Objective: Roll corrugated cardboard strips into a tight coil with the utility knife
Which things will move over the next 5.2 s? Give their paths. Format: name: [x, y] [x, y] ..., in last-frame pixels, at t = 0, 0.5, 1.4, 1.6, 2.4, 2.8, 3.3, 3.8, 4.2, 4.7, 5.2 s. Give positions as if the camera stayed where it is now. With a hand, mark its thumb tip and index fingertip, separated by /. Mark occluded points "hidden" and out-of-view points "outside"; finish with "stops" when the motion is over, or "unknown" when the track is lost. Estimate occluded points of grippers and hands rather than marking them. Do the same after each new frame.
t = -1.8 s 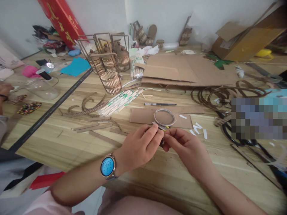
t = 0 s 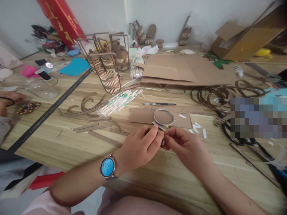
corrugated cardboard coil: [158, 139] [156, 138] [150, 131] [152, 132] [155, 137] [156, 138] [159, 143] [160, 147] [128, 117] [94, 104] [138, 115]
bunch of curled corrugated strips: [87, 109] [87, 109] [87, 109] [87, 109] [87, 109] [87, 109] [87, 109] [87, 109] [87, 109] [90, 99] [111, 98]
long corrugated cardboard strip: [72, 107] [72, 107] [72, 107] [72, 107] [72, 107] [72, 107] [72, 107] [72, 107] [72, 107] [75, 104] [79, 98]
white tape backing strip: hidden hidden [177, 136] [198, 125] stops
left hand: [156, 140]/[161, 132] [156, 140]/[161, 132] [157, 140]/[150, 123] [159, 143]/[152, 124] [164, 150]/[156, 129] [164, 153]/[160, 130] [162, 148]/[166, 133] [165, 155]/[171, 140] [136, 123]/[133, 112] [105, 103]/[99, 110] [146, 122]/[138, 114]
right hand: [163, 136]/[162, 140] [165, 137]/[164, 141] [182, 131]/[181, 138] [201, 123]/[202, 126] [173, 147]/[171, 145] [172, 144]/[170, 147] [169, 145]/[178, 153] [164, 149]/[180, 153] [171, 143]/[179, 151] [172, 142]/[180, 153] [174, 143]/[181, 153]

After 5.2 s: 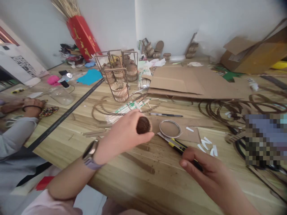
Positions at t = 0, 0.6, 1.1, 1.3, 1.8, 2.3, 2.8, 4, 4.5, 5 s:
corrugated cardboard coil: [144, 125] [125, 119] [112, 117] [106, 116] [172, 197] [167, 152] [170, 160] [166, 163] [165, 169] [171, 163]
bunch of curled corrugated strips: [120, 109] [159, 126] stops
long corrugated cardboard strip: [94, 109] [95, 107] [80, 106] [71, 105] [230, 128] [186, 156] [224, 169] [227, 182] [176, 167] [206, 160]
left hand: [151, 133]/[144, 124] [133, 126]/[128, 118] unknown
right hand: [179, 157]/[187, 170] [182, 157]/[188, 168] [182, 156]/[188, 168] [181, 156]/[189, 169] [191, 180]/[177, 156] [189, 160]/[175, 146] [179, 165]/[176, 161] [174, 170]/[173, 169] [179, 173]/[171, 168] [179, 165]/[171, 159]

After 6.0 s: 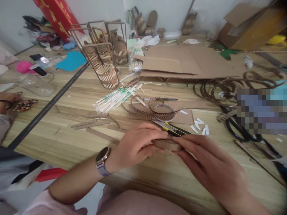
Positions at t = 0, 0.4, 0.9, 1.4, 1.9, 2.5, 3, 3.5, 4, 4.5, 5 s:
corrugated cardboard coil: [166, 145] [166, 147] [167, 147] [169, 151] [160, 144] [153, 134] [165, 154] [163, 152] [162, 150] [157, 138] [160, 140]
long corrugated cardboard strip: [176, 145] [170, 149] [186, 137] [185, 138] [193, 132] [207, 148] [203, 184] [189, 175] [193, 176] [209, 171] [198, 171]
left hand: [166, 149]/[171, 138] [159, 146]/[167, 142] [157, 146]/[168, 143] [161, 150]/[171, 149] [174, 160]/[168, 135] [166, 146]/[156, 118] [180, 177]/[172, 142] [170, 166]/[169, 142] [171, 166]/[169, 139] [171, 160]/[164, 127] [171, 160]/[171, 127]
right hand: [179, 148]/[169, 140] [174, 152]/[166, 142] [177, 151]/[167, 145] [183, 150]/[171, 146] [181, 157]/[163, 151] [171, 145]/[165, 145] [180, 141]/[171, 146] [167, 144]/[169, 152] [169, 146]/[178, 158] [170, 155]/[172, 141] [173, 147]/[169, 145]

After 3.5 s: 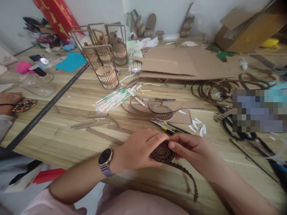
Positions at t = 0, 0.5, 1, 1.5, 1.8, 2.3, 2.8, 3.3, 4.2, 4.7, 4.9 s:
corrugated cardboard coil: [162, 150] [161, 149] [156, 137] [159, 139] [157, 141] [150, 134] [150, 130] [157, 152] [155, 147] [154, 143] [154, 142]
thin white tape roll: [162, 112] [162, 112] [162, 112] [162, 112] [162, 112] [162, 112] [163, 114] [165, 131] [164, 126] [162, 121] [161, 126]
bunch of curled corrugated strips: [152, 110] [152, 110] [152, 110] [152, 110] [152, 110] [152, 110] [151, 107] [150, 116] [158, 102] stops
long corrugated cardboard strip: [187, 173] [190, 173] [205, 167] [196, 168] [185, 172] [184, 147] [181, 149] [181, 185] [184, 180] [188, 174] [190, 173]
left hand: [169, 164]/[168, 141] [169, 164]/[168, 138] [169, 157]/[163, 126] [170, 158]/[169, 126] [172, 159]/[169, 131] [163, 147]/[161, 127] [160, 145]/[160, 121] [163, 175]/[171, 148] [165, 171]/[169, 142] [167, 163]/[168, 134] [167, 162]/[167, 134]
right hand: [166, 143]/[168, 151] [168, 144]/[176, 156] [169, 153]/[170, 139] [171, 145]/[168, 144] [170, 149]/[163, 148] [180, 123]/[174, 123] [173, 120]/[169, 120] [175, 133]/[170, 134] [178, 107]/[176, 99] [178, 128]/[178, 128] [188, 127]/[188, 129]

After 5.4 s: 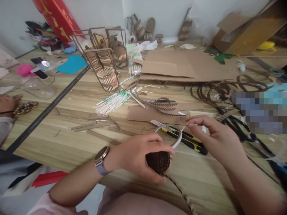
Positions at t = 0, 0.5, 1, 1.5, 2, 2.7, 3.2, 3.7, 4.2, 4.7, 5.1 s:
corrugated cardboard coil: [158, 161] [155, 150] [155, 148] [158, 155] [164, 170] [156, 141] [161, 145] stops
thin white tape roll: [168, 137] [165, 133] [165, 131] [164, 132] [162, 133] [153, 119] stops
long corrugated cardboard strip: [183, 193] [189, 180] [192, 180] [192, 186] [185, 201] [192, 178] [194, 180] [197, 181] [198, 183] [193, 185] [188, 187]
short piece of white tape: hidden hidden hidden hidden [175, 141] [183, 132] [175, 139] [174, 140] [173, 141] [173, 141] [171, 143]
left hand: [167, 187]/[173, 156] [165, 169]/[167, 142] [167, 166]/[167, 139] [168, 185]/[168, 146] [175, 204]/[175, 161] [169, 162]/[164, 129] [174, 167]/[169, 137] [175, 167]/[169, 138] [174, 167]/[168, 140] [175, 165]/[172, 143] [171, 162]/[167, 133]
right hand: [189, 124]/[187, 126] [192, 130]/[182, 128] [182, 133]/[179, 132] [178, 132]/[178, 135] [176, 137]/[177, 141] [185, 137]/[184, 131] [176, 140]/[176, 137] [172, 142]/[175, 139] [172, 144]/[175, 139] [172, 144]/[174, 140] [171, 145]/[170, 139]

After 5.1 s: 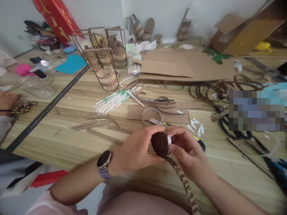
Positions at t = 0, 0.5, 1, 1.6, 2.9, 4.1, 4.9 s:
corrugated cardboard coil: [160, 144] [162, 145] [162, 146] [163, 143] [167, 147] [157, 136] [157, 137]
long corrugated cardboard strip: [186, 182] [187, 181] [185, 182] [187, 181] [186, 178] [182, 162] [180, 163]
short piece of white tape: [170, 140] [171, 140] [171, 141] [172, 139] hidden [164, 135] [164, 135]
left hand: [170, 159]/[165, 130] [172, 161]/[169, 137] [170, 158]/[169, 143] [169, 156]/[169, 129] [166, 152]/[176, 129] [160, 145]/[165, 127] [160, 147]/[164, 129]
right hand: [169, 142]/[169, 136] [171, 142]/[170, 136] [172, 144]/[171, 136] [169, 142]/[170, 137] [174, 134]/[169, 135] [169, 138]/[167, 140] [168, 139]/[164, 142]

